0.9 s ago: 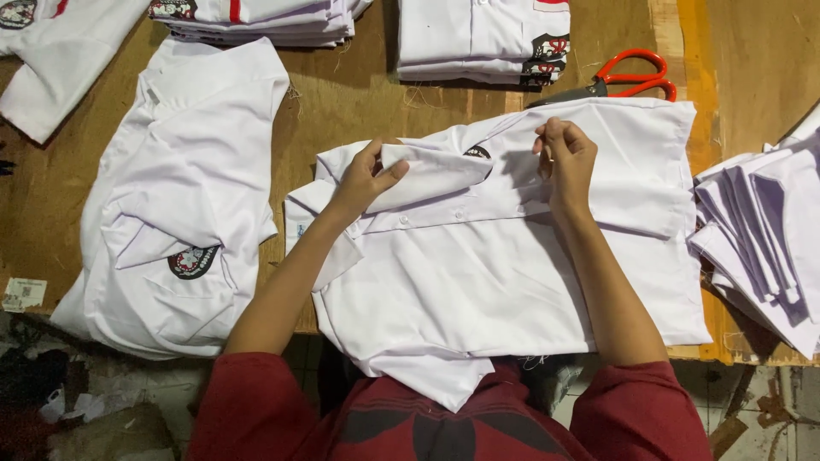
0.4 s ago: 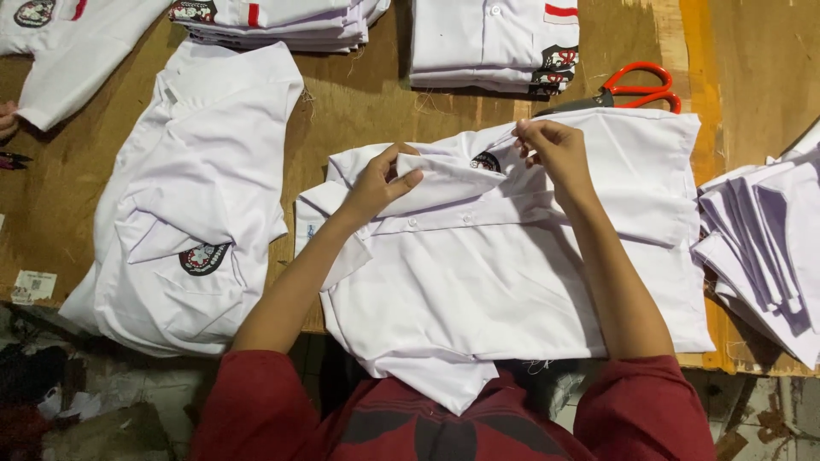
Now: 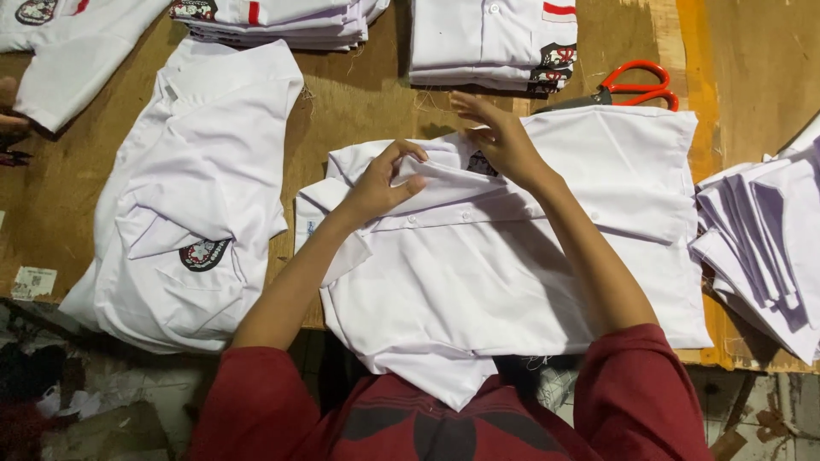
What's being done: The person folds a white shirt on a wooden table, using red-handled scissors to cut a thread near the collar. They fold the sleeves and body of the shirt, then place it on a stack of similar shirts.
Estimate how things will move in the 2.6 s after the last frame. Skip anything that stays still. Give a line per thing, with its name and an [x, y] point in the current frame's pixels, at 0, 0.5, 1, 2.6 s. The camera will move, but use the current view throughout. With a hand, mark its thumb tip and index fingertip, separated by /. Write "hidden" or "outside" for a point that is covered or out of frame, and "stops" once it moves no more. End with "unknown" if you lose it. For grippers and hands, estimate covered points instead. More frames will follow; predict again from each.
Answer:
white short-sleeved shirt with badge: [510, 243] [510, 245] [511, 243] [613, 79]
left hand: [426, 183]/[423, 158] [390, 132]/[373, 102] [407, 192]/[388, 149] unknown
right hand: [466, 133]/[453, 91] [483, 147]/[471, 130] [595, 148]/[601, 114] outside

